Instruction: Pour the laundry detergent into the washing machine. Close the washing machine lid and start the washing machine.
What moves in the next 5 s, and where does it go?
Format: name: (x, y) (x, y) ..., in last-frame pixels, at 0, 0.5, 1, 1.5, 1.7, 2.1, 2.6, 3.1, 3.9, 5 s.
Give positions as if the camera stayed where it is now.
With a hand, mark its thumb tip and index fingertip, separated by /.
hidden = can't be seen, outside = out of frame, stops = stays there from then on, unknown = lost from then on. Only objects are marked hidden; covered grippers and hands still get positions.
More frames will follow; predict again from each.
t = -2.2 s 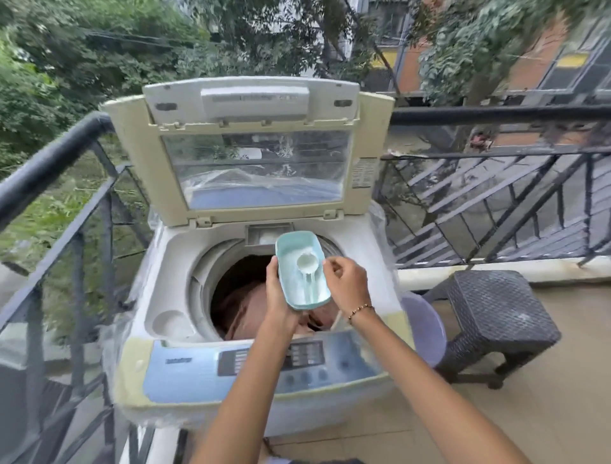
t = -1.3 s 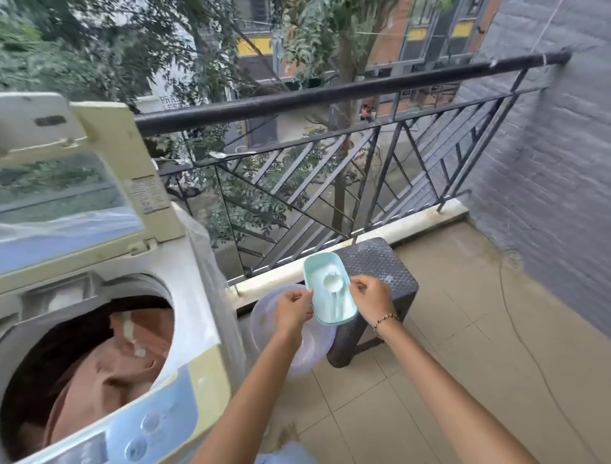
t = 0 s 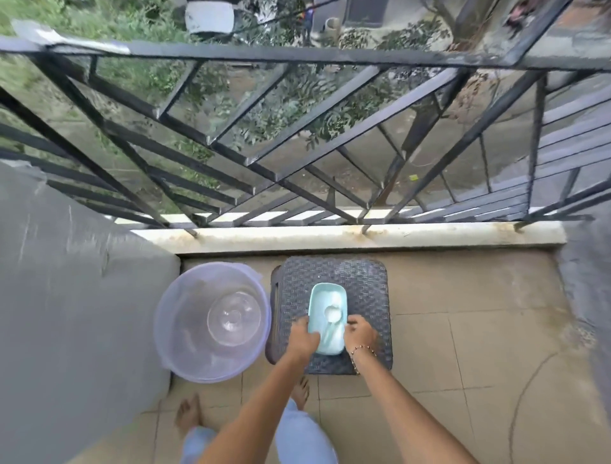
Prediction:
left hand: (318, 336)/(318, 324) (302, 338)/(301, 324) (101, 392)/(101, 392) outside outside outside outside outside outside unknown
right hand: (351, 328)/(345, 323) (342, 327)/(342, 319) (179, 349)/(173, 344) outside outside outside outside outside outside unknown

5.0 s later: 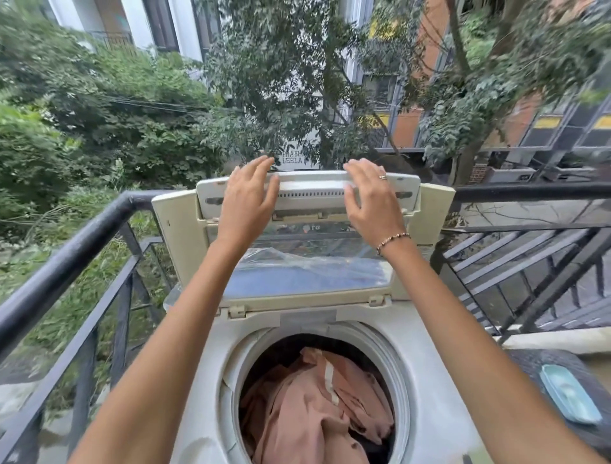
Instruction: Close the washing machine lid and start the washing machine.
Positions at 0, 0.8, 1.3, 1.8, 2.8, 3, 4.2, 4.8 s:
washing machine lid with window: (305, 244) (311, 273) (318, 358) (320, 376) stops
left hand: (277, 177)/(270, 159) (277, 228)/(269, 225) (296, 436)/(287, 420) outside outside/(298, 463) outside outside outside
right hand: (350, 183)/(347, 164) (351, 228)/(367, 234) (370, 430)/(384, 417) outside outside outside outside outside

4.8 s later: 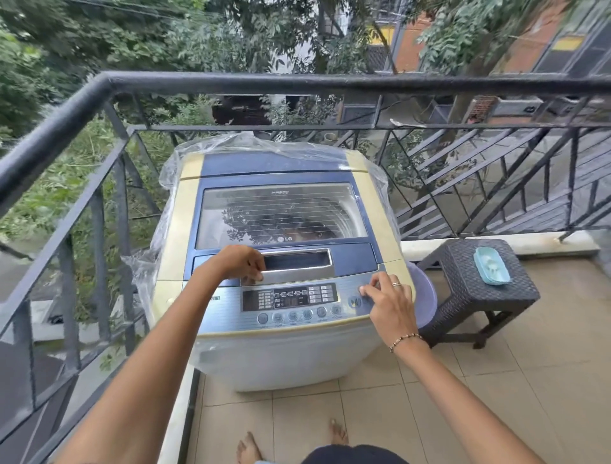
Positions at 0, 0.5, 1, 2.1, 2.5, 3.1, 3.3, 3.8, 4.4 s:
right hand: (377, 301)/(365, 298) (385, 324)/(365, 293) (303, 353)/(285, 322) (288, 358)/(279, 324) (292, 360)/(280, 324) (359, 336)/(354, 306) (364, 335)/(356, 305) (367, 322)/(355, 307) (364, 333)/(355, 309)

